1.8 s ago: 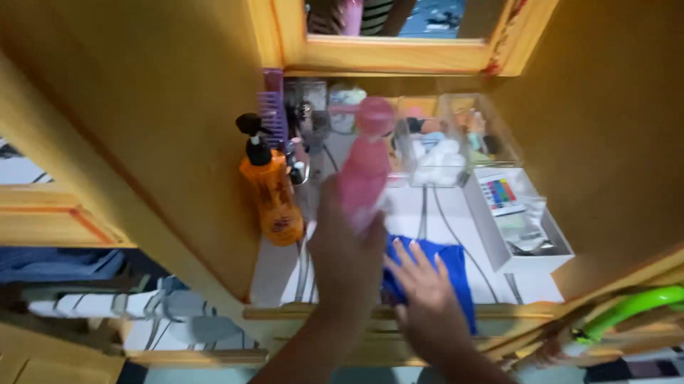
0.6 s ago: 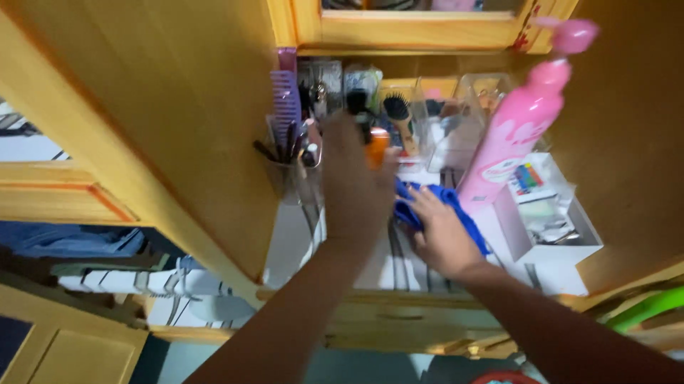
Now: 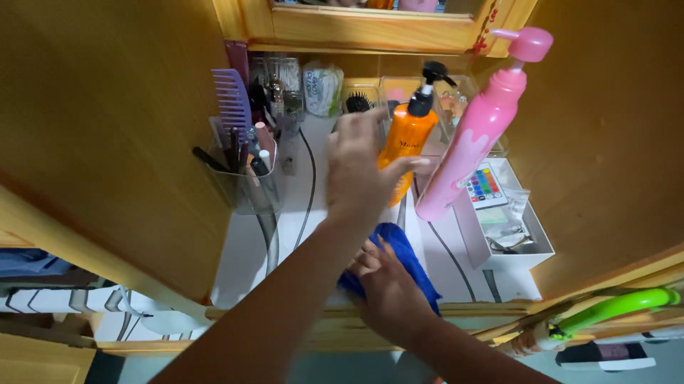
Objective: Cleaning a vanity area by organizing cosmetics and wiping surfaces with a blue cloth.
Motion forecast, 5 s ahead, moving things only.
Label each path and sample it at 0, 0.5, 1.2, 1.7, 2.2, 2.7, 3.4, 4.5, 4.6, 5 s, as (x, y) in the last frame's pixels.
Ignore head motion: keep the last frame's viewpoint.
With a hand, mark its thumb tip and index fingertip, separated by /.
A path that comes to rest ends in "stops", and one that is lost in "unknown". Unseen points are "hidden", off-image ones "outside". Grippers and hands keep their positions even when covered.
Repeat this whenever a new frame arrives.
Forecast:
blue cloth: (395, 265) (366, 263) (329, 298) (344, 269) (341, 254) (352, 192) (323, 216) (332, 143) (336, 181) (338, 253)
clear cup with purple comb and makeup pencils: (244, 173) (241, 168) (402, 209) (427, 222) stops
clear makeup organizer with lipsticks: (271, 105) (271, 105) (271, 105) (271, 105) (258, 130) (210, 148) (196, 130) (209, 116) (232, 124) (262, 118)
left hand: (416, 164)/(379, 107) (277, 180)/(260, 156) (416, 247)/(415, 227) (287, 184)/(282, 166) (267, 187)/(274, 184) (259, 241)/(265, 212) (254, 212)/(255, 183) (246, 175)/(252, 158) (258, 179)/(267, 169) (270, 157)/(277, 147)
right hand: (351, 295)/(337, 260) (354, 305)/(320, 270) (308, 335)/(303, 292) (314, 307)/(299, 268) (308, 292)/(296, 250) (299, 235)/(300, 204) (254, 249)/(243, 233) (282, 198)/(275, 188) (303, 202)/(295, 190) (320, 290)/(293, 248)

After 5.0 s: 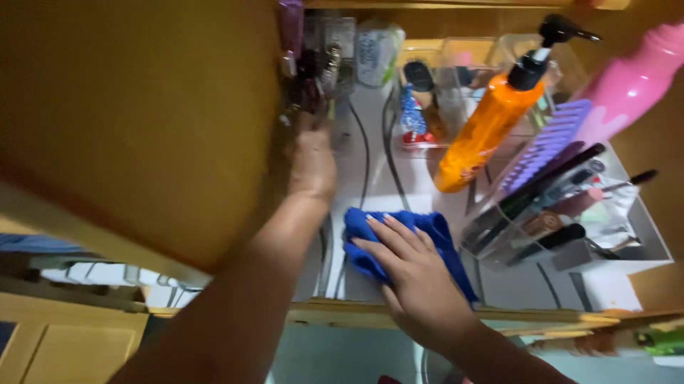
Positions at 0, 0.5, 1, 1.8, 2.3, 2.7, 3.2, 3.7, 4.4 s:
pink pump bottle: (611, 98) (611, 98) (611, 98) (611, 98) (611, 98) (577, 82) (392, 143) (444, 96) (334, 133)
orange pump bottle: (486, 126) (486, 126) (486, 126) (486, 126) (486, 126) (480, 134) (441, 194) (397, 197) (322, 231)
blue cloth: (406, 245) (423, 216) (422, 285) (405, 194) (600, 210) (606, 143) (502, 215) (506, 187) (380, 226)
clear cup with purple comb and makeup pencils: (524, 219) (524, 219) (545, 228) (304, 141) (312, 156) (312, 156) (312, 156) (312, 156) hidden
clear makeup organizer with lipsticks: (316, 85) (327, 73) stops
left hand: (323, 132)/(330, 119) (404, 128)/(398, 114) (574, 269)/(513, 178) (345, 157)/(262, 118) (417, 160)/(345, 117) (506, 146)/(476, 101) (462, 224)/(447, 152) (418, 217)/(396, 152) (345, 260)/(315, 208)
right hand: (386, 285)/(355, 237) (375, 242)/(359, 215) (454, 330)/(440, 295) (389, 225)/(357, 197) (570, 181)/outside (553, 104)/(607, 35) (459, 168)/(446, 125) (456, 167)/(471, 129) (357, 197)/(344, 158)

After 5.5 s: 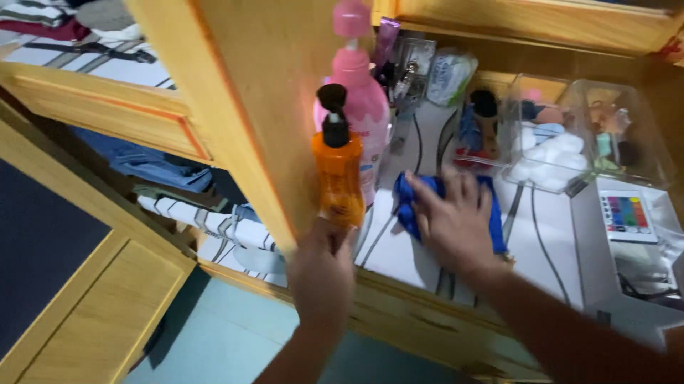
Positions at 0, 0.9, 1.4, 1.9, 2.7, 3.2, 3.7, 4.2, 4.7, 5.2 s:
blue cloth: (449, 211) (497, 209) hidden hidden (469, 217) (453, 142) (445, 107) (454, 169) (474, 299) (493, 282)
clear tray with hairbrush: (481, 128) (471, 118) (448, 129) (450, 126) (438, 188) (414, 185) (402, 177) (451, 153) (443, 134) (434, 130)
Mama Love cotton pack: (450, 78) (450, 78) (450, 78) (447, 101) (439, 157) (413, 194) (404, 183) (452, 133) (448, 112) (441, 110)
left hand: (343, 231)/(333, 236) (416, 171)/(422, 158) (414, 156)/(430, 166) (409, 174)/(422, 164) (397, 213)/(408, 209) (370, 241)/(382, 242) (377, 227)/(392, 221) (410, 170)/(412, 173) (423, 141)/(419, 157) (510, 165)/(500, 174)
right hand: (414, 212)/(409, 170) (448, 220)/(442, 215) (400, 221)/(399, 216) (455, 199)/(461, 194) (459, 138)/(495, 118) (470, 208)/(471, 208) (433, 166)/(434, 161) (468, 190)/(466, 182) (484, 286)/(475, 262) (453, 291)/(468, 245)

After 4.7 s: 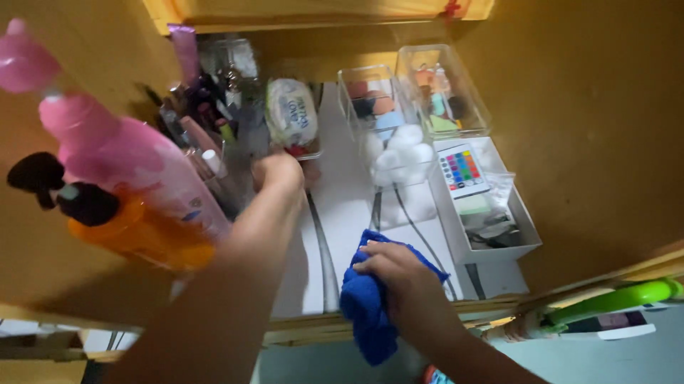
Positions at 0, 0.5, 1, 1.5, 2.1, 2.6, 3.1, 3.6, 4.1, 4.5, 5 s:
blue cloth: (374, 293) (385, 270) hidden hidden (402, 174) (385, 230) (398, 310) (476, 321) (427, 214) (454, 274) (468, 278)
clear tray with hairbrush: (294, 137) (279, 136) stops
clear tray with cotton balls and sponges: (385, 128) (383, 126) (359, 112) (357, 122) (365, 107) (346, 122) (339, 110) (338, 122) stops
white box with colorful remote: (481, 201) (481, 201) (481, 201) (481, 201) (481, 201) (481, 201) (481, 201) (407, 236) (274, 226) stops
clear lidded box of makeup brushes: (440, 93) (440, 93) (440, 93) (440, 93) (440, 93) (440, 93) (440, 93) (440, 93) (440, 93) (440, 93) (421, 106)
left hand: (280, 147)/(286, 163) (368, 148)/(365, 158) (331, 131)/(330, 148) (329, 141)/(331, 156) (335, 122)/(336, 124) (324, 138)/(326, 142) (355, 107)/(332, 99) (377, 248)/(366, 243) (261, 213)/(258, 203) (474, 165)/(455, 106) (457, 163)/(446, 125)
right hand: (375, 280)/(361, 260) (348, 299)/(349, 246) (329, 204)/(314, 181) (331, 192)/(323, 181) (375, 172)/(374, 165) (382, 256)/(363, 220) (406, 345)/(385, 313) (502, 326)/(492, 295) (408, 233)/(397, 199) (455, 305)/(432, 268) (501, 307)/(480, 263)

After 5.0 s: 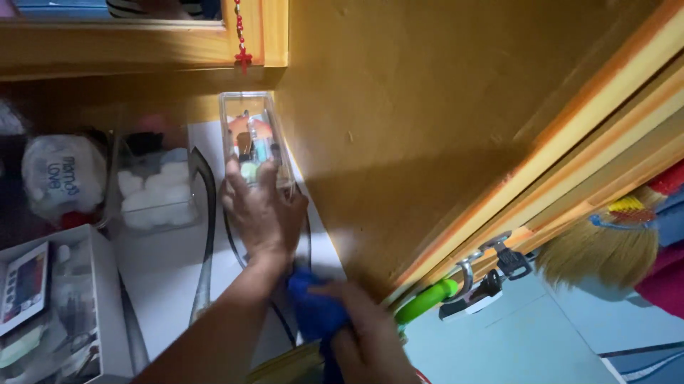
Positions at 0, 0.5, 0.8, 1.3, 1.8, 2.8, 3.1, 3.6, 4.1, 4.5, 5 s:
blue cloth: (316, 311) (251, 187) (253, 216) (222, 192) (201, 231) (298, 177) (240, 140) (274, 142) (298, 205) (312, 302) (267, 346)
clear lidded box of makeup brushes: (254, 144) (229, 244) (227, 241) (225, 254) (215, 232) (209, 262) (221, 260) (231, 265) (210, 268) (212, 247) (236, 219)
left hand: (294, 197)/(274, 162) (266, 321)/(240, 275) (259, 324)/(233, 278) (251, 329)/(226, 283) (255, 306)/(136, 258) (237, 353)/(189, 285) (245, 330)/(196, 296) (223, 317)/(208, 291) (243, 364)/(184, 293) (261, 332)/(177, 272) (233, 199)/(216, 216)
right hand: (340, 336)/(314, 298) (261, 197)/(252, 177) (253, 232)/(260, 212) (256, 211)/(241, 189) (216, 284)/(200, 259) (277, 218)/(280, 203) (247, 158)/(239, 140) (288, 159)/(281, 136) (296, 231)/(283, 210) (315, 322)/(294, 284) (281, 314)/(290, 311)

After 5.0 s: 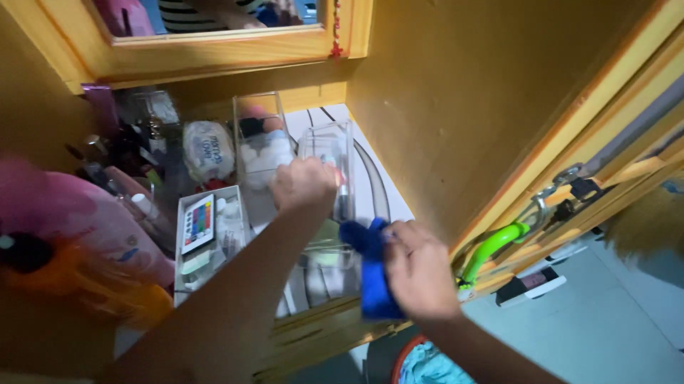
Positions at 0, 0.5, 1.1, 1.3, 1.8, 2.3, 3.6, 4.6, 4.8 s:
blue cloth: (374, 267) (368, 299) (360, 321) (344, 323) (368, 277) (364, 236) (364, 229) stops
clear lidded box of makeup brushes: (326, 187) (327, 198) (327, 198) (330, 198) (348, 163) (348, 119) (346, 129) (359, 135) (355, 131)
left hand: (330, 165)/(315, 181) (336, 176)/(321, 180) (335, 175)/(323, 182) (339, 179)/(336, 184) (363, 217)/(342, 162) (363, 162)/(344, 117) (350, 185)/(349, 173) (355, 157)/(357, 165) (350, 161)/(349, 165)
right hand: (385, 241)/(389, 242) (353, 286)/(376, 278) (351, 310)/(376, 298) (331, 312)/(351, 290) (359, 261)/(372, 244) (343, 267)/(333, 228) (338, 157)/(370, 143) (383, 151)/(377, 159) (366, 151)/(400, 141)

